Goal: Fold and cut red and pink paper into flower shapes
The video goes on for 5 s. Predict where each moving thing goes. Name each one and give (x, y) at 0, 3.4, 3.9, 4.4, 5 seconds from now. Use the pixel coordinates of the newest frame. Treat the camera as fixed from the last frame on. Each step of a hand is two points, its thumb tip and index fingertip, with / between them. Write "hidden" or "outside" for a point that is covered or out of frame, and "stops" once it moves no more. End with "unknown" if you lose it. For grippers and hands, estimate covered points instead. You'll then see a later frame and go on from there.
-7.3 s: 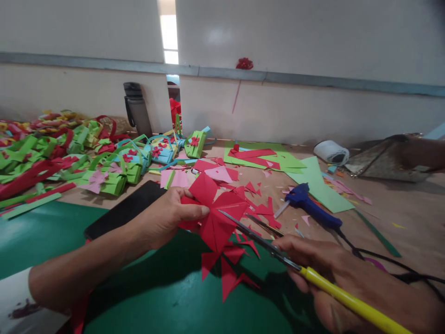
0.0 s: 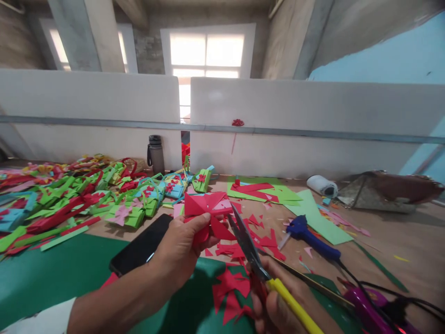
red paper flower cutout: (208, 212) (90, 298) stops
scissors with yellow and red handles: hidden (283, 255) (291, 260) (282, 234) (274, 241)
bunch of red paper scraps: (231, 293) (237, 290) (242, 263) (246, 242) (246, 242)
left hand: (213, 214)/(212, 210) outside/(248, 292) unknown

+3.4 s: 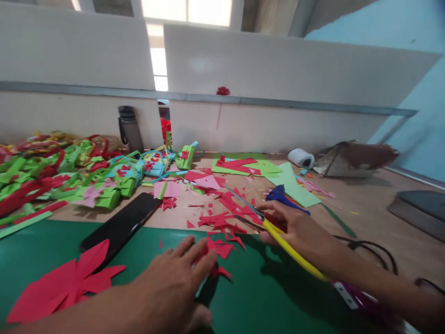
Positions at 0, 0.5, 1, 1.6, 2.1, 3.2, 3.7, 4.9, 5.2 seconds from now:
scissors with yellow and red handles: (261, 219) (269, 223) (262, 202) (254, 208) (234, 224) (230, 226) stops
pink paper square: (208, 183) (208, 183) (211, 183) (213, 176) hidden (199, 233) (190, 230) (224, 271) (225, 271)
pink paper square: (167, 189) (167, 189) (167, 189) (167, 189) (167, 189) (167, 178) (203, 174) (225, 274) (226, 274)
bunch of red paper scraps: (216, 254) (224, 229) (229, 211) stops
right hand: (256, 234)/(255, 212) (273, 241)/(267, 218) (268, 213)/(262, 202) (258, 220)/(251, 206) (247, 231)/(241, 230) (172, 185)/(172, 179) (209, 166)/(208, 168) (230, 243)/(235, 255) (230, 244)/(236, 259)

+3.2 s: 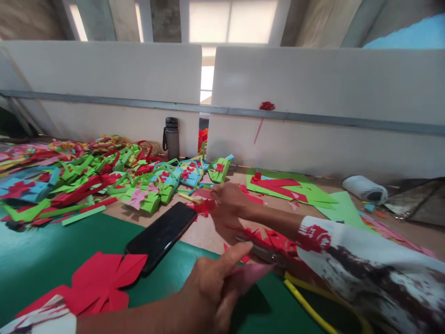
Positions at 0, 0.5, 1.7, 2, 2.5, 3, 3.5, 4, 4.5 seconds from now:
pink paper square: (249, 275) (235, 265) outside outside outside (282, 325) (287, 333) outside (273, 301)
pink paper square: (204, 193) (253, 200) outside outside outside outside outside outside (285, 317)
left hand: (239, 281)/(253, 253) (238, 251)/(233, 233) outside outside/(280, 323) outside (273, 307)/(278, 323) (278, 318)/outside (283, 326)/(285, 331) (261, 293)/(263, 304)
right hand: (207, 201)/(207, 194) (258, 190)/(255, 191) (289, 300)/(301, 322) (290, 302)/(304, 331) (287, 305)/(300, 332) (289, 315)/(278, 268) (294, 307)/(303, 330) (293, 300)/(311, 330) (288, 306)/(289, 318)

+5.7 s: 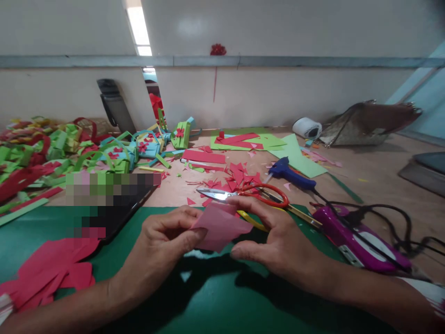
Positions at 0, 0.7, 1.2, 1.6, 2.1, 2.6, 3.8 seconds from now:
pink paper square: (220, 228) (223, 239) (222, 248) (221, 248) (222, 245) (224, 250) (218, 238)
pink paper square: (220, 226) (223, 237) (221, 246) (221, 246) (222, 244) (224, 249) (218, 236)
left hand: (207, 232)/(207, 243) (217, 236)/(210, 249) (213, 227)/(211, 243) (212, 225)/(203, 245) (213, 225)/(204, 248) (215, 228)/(208, 247) (208, 218)/(198, 240)
right hand: (230, 248)/(224, 202) (236, 227)/(239, 200) (234, 227)/(234, 200) (235, 230)/(235, 207) (239, 222)/(246, 231) (241, 221)/(246, 232) (230, 233)/(224, 209)

